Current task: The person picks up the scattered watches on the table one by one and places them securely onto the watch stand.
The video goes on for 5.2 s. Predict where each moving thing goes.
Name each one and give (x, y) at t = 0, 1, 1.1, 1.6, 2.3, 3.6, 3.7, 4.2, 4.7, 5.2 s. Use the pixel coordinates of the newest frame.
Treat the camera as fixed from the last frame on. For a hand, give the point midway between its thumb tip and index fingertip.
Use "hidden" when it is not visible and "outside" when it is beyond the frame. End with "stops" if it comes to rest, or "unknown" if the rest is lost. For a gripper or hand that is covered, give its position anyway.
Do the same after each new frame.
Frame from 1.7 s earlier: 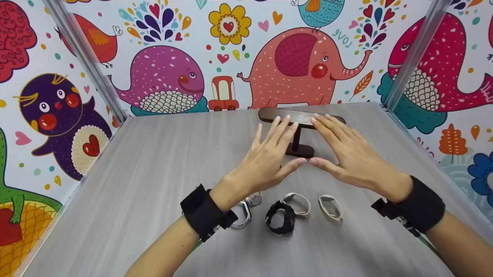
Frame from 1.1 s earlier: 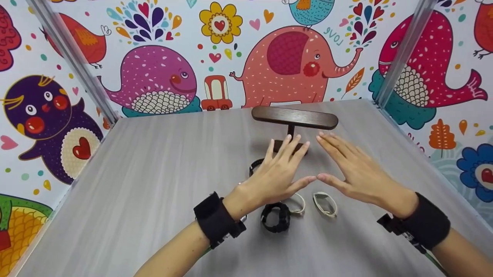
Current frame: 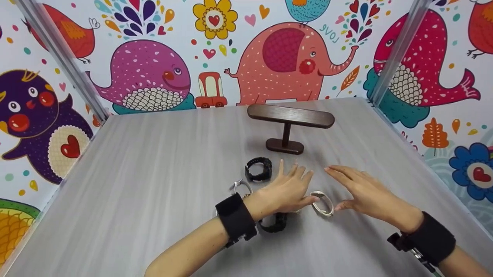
cream-strap watch with round gold face: (322, 203) (322, 203) (322, 203) (323, 204) (324, 205) (325, 188) (324, 183) (316, 160) (310, 159) (307, 164)
left hand: (315, 188) (311, 206) (311, 207) (315, 212) (314, 216) (313, 196) (315, 188) (313, 163) (304, 161) (304, 163)
right hand: (330, 194) (324, 204) (324, 206) (324, 204) (321, 207) (322, 193) (322, 188) (315, 167) (307, 166) (306, 171)

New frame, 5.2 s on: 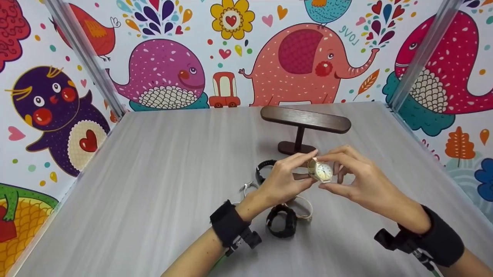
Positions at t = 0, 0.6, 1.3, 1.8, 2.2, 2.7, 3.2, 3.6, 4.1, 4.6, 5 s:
cream-strap watch with round gold face: (321, 171) (319, 171) (320, 167) (333, 156) (349, 148) (364, 140) (365, 132) (358, 127) (352, 125) (349, 125) (346, 124)
left hand: (317, 169) (317, 170) (315, 169) (298, 155) (280, 133) (269, 122) (271, 117) stops
right hand: (320, 178) (317, 179) (319, 172) (331, 162) (347, 153) (360, 145) (362, 136) (355, 131) (348, 129) (345, 128) (342, 128)

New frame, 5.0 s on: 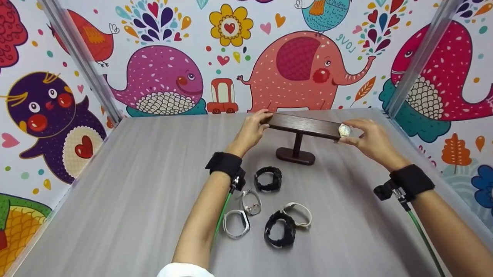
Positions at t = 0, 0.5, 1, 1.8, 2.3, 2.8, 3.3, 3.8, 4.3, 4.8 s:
cream-strap watch with round gold face: (344, 131) (343, 130) (340, 129) (335, 129) (333, 129) (329, 128) (325, 127) (320, 127) (315, 126) (311, 125)
right hand: (340, 135) (339, 134) (336, 134) (331, 135) (328, 134) (325, 134) (321, 133) (316, 132) (311, 132) (308, 131)

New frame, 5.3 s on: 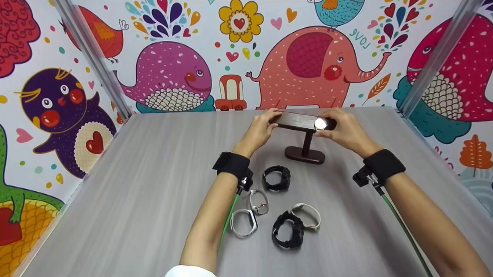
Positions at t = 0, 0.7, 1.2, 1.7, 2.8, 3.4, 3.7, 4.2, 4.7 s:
light grey fitness band with black screen: (244, 223) (244, 223) (244, 223) (244, 223) (244, 223) (244, 223) (252, 223) (251, 229) (266, 208)
left hand: (280, 121) (280, 121) (280, 123) (280, 125) (281, 175) (260, 213) (253, 226) (249, 233) (266, 210)
right hand: (316, 130) (315, 130) (315, 130) (311, 131) (286, 178) (267, 217) (261, 229) (257, 237) (268, 213)

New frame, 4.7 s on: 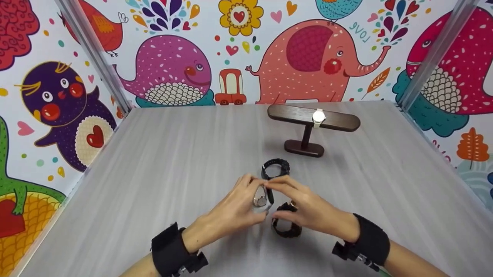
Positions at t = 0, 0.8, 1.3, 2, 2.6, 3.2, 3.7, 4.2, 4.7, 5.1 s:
light grey fitness band with black screen: (266, 197) (287, 176) (290, 172) (290, 172) (289, 164) (281, 139) (268, 116) (269, 109) (274, 109) (276, 110)
left hand: (265, 201) (284, 182) (290, 180) (291, 178) (290, 170) (283, 144) (271, 121) (271, 115) (277, 115) (279, 115)
right hand: (268, 204) (286, 181) (288, 179) (289, 177) (290, 169) (324, 146) (343, 128) (347, 129) stops

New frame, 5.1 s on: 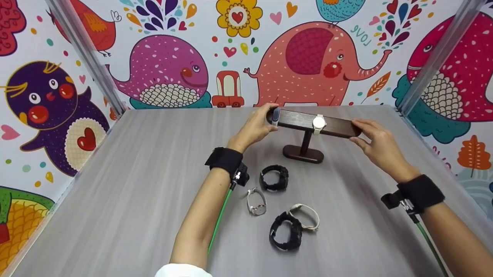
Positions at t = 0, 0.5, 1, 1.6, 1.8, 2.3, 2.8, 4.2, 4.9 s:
light grey fitness band with black screen: (276, 116) (281, 117) (295, 119) (300, 120) (301, 121) stops
left hand: (278, 120) (284, 122) (297, 125) (303, 125) (304, 125) (306, 126) (307, 125) (284, 166) (279, 210)
right hand: (351, 133) (351, 133) (351, 133) (351, 133) (351, 133) (351, 133) (351, 133) (325, 169) (307, 206)

